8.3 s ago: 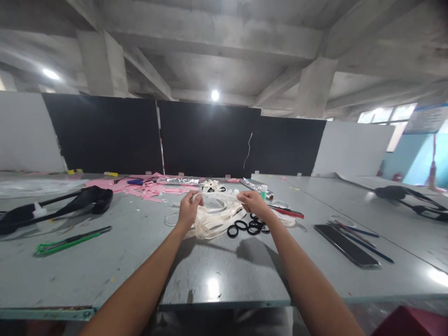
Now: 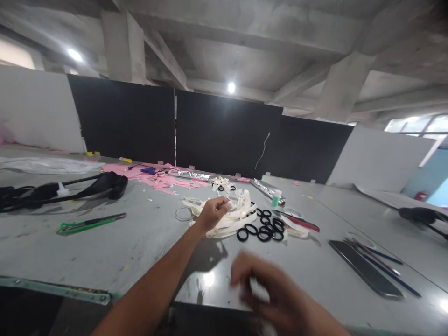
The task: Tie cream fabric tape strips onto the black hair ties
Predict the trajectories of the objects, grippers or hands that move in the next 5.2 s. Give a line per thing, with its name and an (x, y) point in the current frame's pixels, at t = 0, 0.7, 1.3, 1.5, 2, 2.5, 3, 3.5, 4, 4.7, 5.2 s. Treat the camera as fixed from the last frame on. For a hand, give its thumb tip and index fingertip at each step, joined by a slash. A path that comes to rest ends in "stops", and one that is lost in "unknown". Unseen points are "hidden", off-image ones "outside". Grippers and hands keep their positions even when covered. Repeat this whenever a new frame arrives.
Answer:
cream fabric tape strip: (231, 204) (232, 208) (228, 204) (225, 208) (230, 194) (240, 188) (238, 224) (235, 213) (236, 213) (247, 211) (246, 214)
left hand: (231, 208)/(229, 212) (226, 208)/(221, 213) (222, 201)/(216, 206) (225, 203)/(220, 208) (231, 191)/(231, 203) (239, 186)/(238, 194) (237, 212)/(239, 221) (237, 215)/(239, 215) (236, 208)/(234, 218) (243, 221)/(240, 229) (242, 214)/(238, 225)
right hand: (242, 261)/(236, 259) (240, 205)/(247, 214) (243, 200)/(236, 204) (229, 207)/(231, 219) (247, 193)/(243, 201) (255, 185)/(254, 194) (253, 192)/(249, 195) (255, 192)/(253, 196) (256, 190)/(250, 190) (266, 188)/(264, 191) (266, 189)/(265, 189)

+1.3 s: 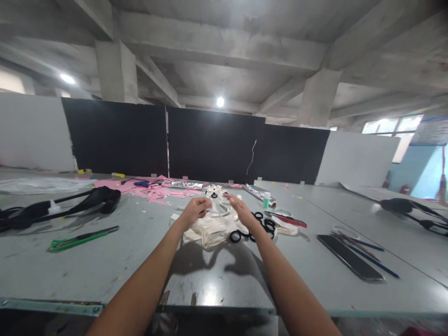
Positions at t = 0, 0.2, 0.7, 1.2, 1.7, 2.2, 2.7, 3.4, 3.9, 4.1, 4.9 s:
cream fabric tape strip: (218, 203) (216, 208) (218, 193) (227, 187) (228, 221) (224, 212) (226, 211) (236, 209) (235, 212) (236, 209) (227, 209)
left hand: (212, 201)/(207, 207) (215, 203)/(211, 208) (218, 190)/(219, 201) (225, 186)/(225, 193) (227, 210)/(229, 219) (227, 213)/(230, 214) (226, 207)/(225, 217) (233, 218)/(231, 226) (231, 212)/(228, 223) (233, 215)/(229, 223) (223, 206)/(225, 213)
right hand: (231, 199)/(226, 204) (219, 206)/(222, 217) (233, 190)/(230, 199) (240, 183)/(240, 191) (240, 190)/(236, 194) (242, 191)/(240, 194) (242, 189)/(236, 189) (251, 186)/(249, 189) (251, 187)/(250, 187) (252, 186)/(250, 188) (230, 204)/(230, 212)

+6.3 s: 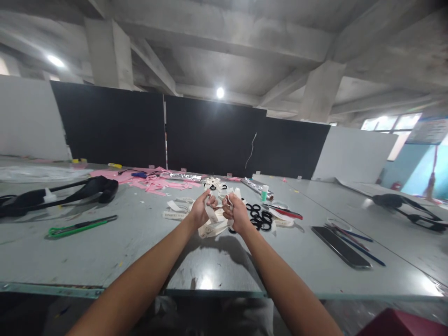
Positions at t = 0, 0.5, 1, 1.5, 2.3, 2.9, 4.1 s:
cream fabric tape strip: (215, 213) (214, 212) (220, 206) (219, 208) (218, 211) (220, 200) (216, 208)
left hand: (211, 190)/(208, 201) (207, 190)/(209, 192) (211, 190)/(211, 191) (206, 191)/(207, 190) (217, 193)/(214, 195) (223, 206)/(223, 192) (220, 203)/(220, 201)
right hand: (230, 194)/(227, 198) (227, 196)/(226, 197) (230, 194)/(231, 193) (233, 193)/(231, 191) (226, 196)/(226, 198) (223, 199)/(222, 199) (219, 205)/(219, 207)

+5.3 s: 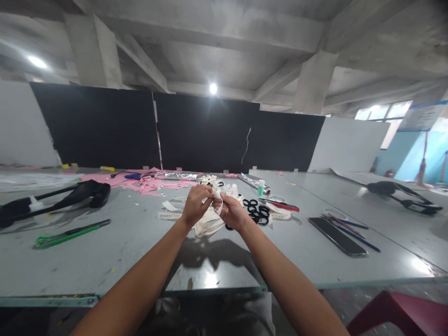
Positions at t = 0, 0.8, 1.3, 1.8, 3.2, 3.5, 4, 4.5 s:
left hand: (212, 196)/(211, 201) (216, 195)/(214, 192) (214, 194)/(211, 194) (213, 193)/(210, 194) (213, 196)/(214, 201) (214, 197)/(212, 204) (216, 200)/(215, 201) (219, 200)/(216, 207)
right hand: (220, 193)/(217, 194) (220, 193)/(218, 197) (221, 198)/(219, 189) (221, 196)/(222, 189) (220, 195)/(222, 189) (222, 193)/(225, 187) (222, 195)/(222, 188) (228, 191)/(229, 188)

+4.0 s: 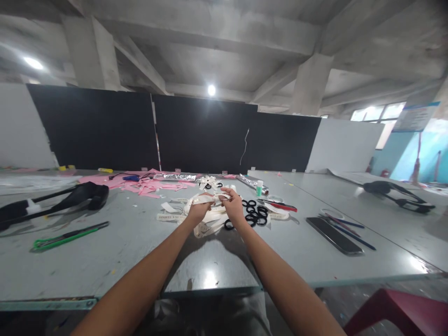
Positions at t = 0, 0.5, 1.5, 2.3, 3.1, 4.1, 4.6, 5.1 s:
right hand: (221, 196)/(221, 190) (227, 192)/(228, 189) (224, 195)/(225, 189) (215, 199)/(217, 206) (218, 199)/(218, 198) (218, 198)/(217, 198) (222, 193)/(224, 199) (219, 195)/(220, 197)

